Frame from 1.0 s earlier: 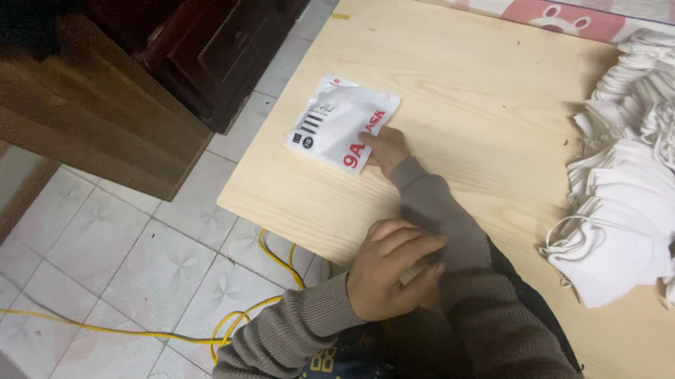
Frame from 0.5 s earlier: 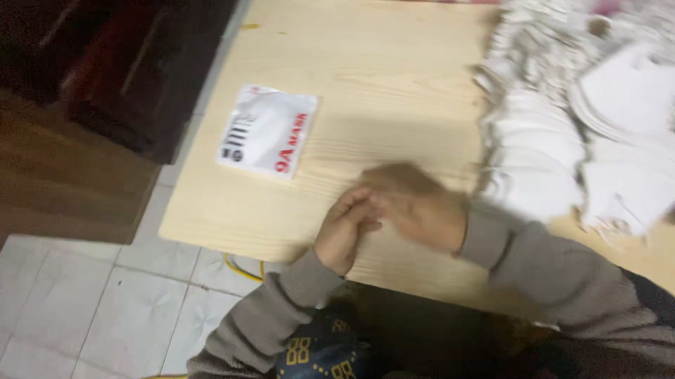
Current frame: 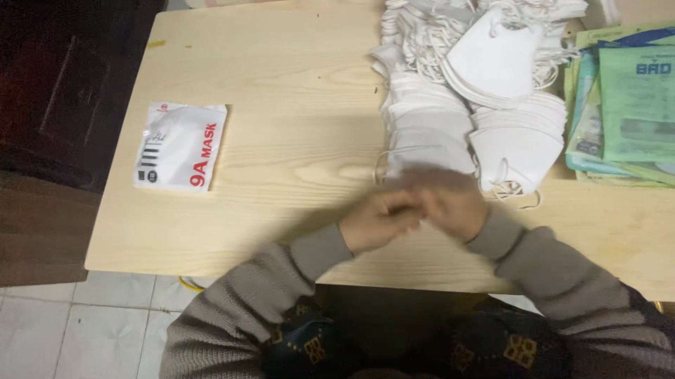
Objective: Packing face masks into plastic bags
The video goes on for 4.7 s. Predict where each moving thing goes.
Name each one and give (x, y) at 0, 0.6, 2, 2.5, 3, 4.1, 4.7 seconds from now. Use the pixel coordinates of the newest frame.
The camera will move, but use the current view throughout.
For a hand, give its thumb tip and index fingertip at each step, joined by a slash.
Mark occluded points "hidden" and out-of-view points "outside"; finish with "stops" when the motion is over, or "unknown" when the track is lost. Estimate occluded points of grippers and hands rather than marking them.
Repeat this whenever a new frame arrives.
white folded face mask: (426, 199) (445, 197) (458, 251) (442, 234) hidden hidden hidden
white folded face mask: hidden hidden (450, 198) (490, 258) (462, 265) (445, 258) (441, 255)
white folded face mask: hidden hidden hidden (464, 188) (464, 188) (448, 192) (486, 190)
left hand: (420, 216)/(427, 199) (420, 163)/(417, 165) (438, 223)/(446, 223) (429, 218)/(441, 225) (424, 225)/(440, 228) (430, 230)/(436, 231) (422, 226)/(434, 228)
right hand: (415, 197)/(403, 182) (448, 196)/(468, 155) (465, 191)/(471, 182) (490, 233)/(485, 219) (453, 233)/(450, 230) (456, 186)/(463, 163) (514, 173)/(521, 166)

